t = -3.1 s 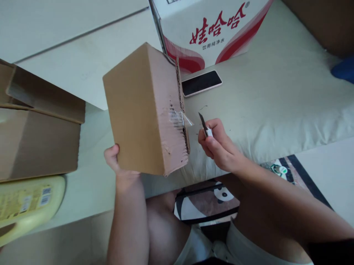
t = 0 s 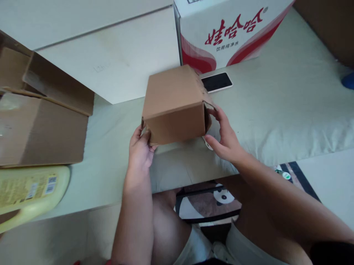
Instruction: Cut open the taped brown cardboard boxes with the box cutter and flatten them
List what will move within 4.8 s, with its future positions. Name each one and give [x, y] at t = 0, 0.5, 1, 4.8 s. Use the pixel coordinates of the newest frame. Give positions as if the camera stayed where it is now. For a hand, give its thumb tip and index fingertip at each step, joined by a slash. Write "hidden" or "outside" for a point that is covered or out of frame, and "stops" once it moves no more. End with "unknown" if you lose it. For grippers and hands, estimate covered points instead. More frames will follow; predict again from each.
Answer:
brown taped cardboard box: [176, 105] [177, 107] [185, 104] outside
left hand: [152, 130]/[146, 124] [145, 123]/[154, 123] [157, 136]/[157, 132] [95, 138]/[104, 133]
right hand: [204, 136]/[209, 108] [204, 134]/[203, 115] [204, 129]/[208, 119] unknown

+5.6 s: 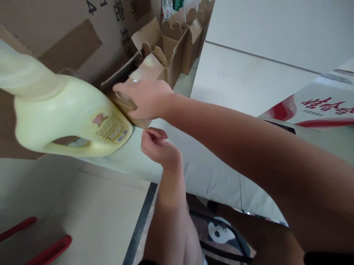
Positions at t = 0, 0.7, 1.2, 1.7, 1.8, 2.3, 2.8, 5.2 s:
white box cutter: [284, 166] [284, 166] [284, 166] [270, 162] [268, 161] [259, 158] [318, 178] hidden
brown taped cardboard box with tabbed flaps: [143, 88] [253, 155] [278, 150] [321, 136] [310, 146] [279, 163] [272, 161] [276, 140]
left hand: [147, 134]/[156, 141] [212, 120]/[213, 117] [231, 125]/[233, 126] [243, 133]/[233, 152] [243, 150]/[227, 163] [251, 133]/[233, 121] [249, 134]/[231, 122] [252, 153]/[235, 132]
right hand: [123, 93]/[120, 90] [283, 167]/[302, 149] [315, 172]/[296, 157] [299, 186]/[301, 159] [308, 182]/[299, 164] [273, 165]/[269, 158] [333, 182]/[330, 172] [278, 170]/[295, 151]

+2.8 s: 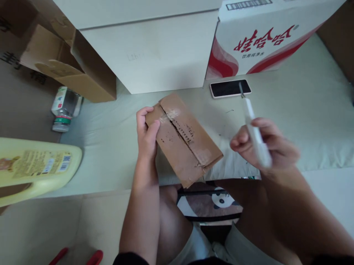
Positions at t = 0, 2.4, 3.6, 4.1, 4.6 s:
white box cutter: [254, 131] hidden hidden [219, 123] [219, 123]
brown taped cardboard box with tabbed flaps: [183, 140] [197, 112] [191, 129] stops
left hand: [160, 120]/[152, 112] [171, 137]/[166, 118] unknown
right hand: [246, 136]/[242, 127] [215, 139]/[234, 111] [264, 115]/[250, 125] unknown

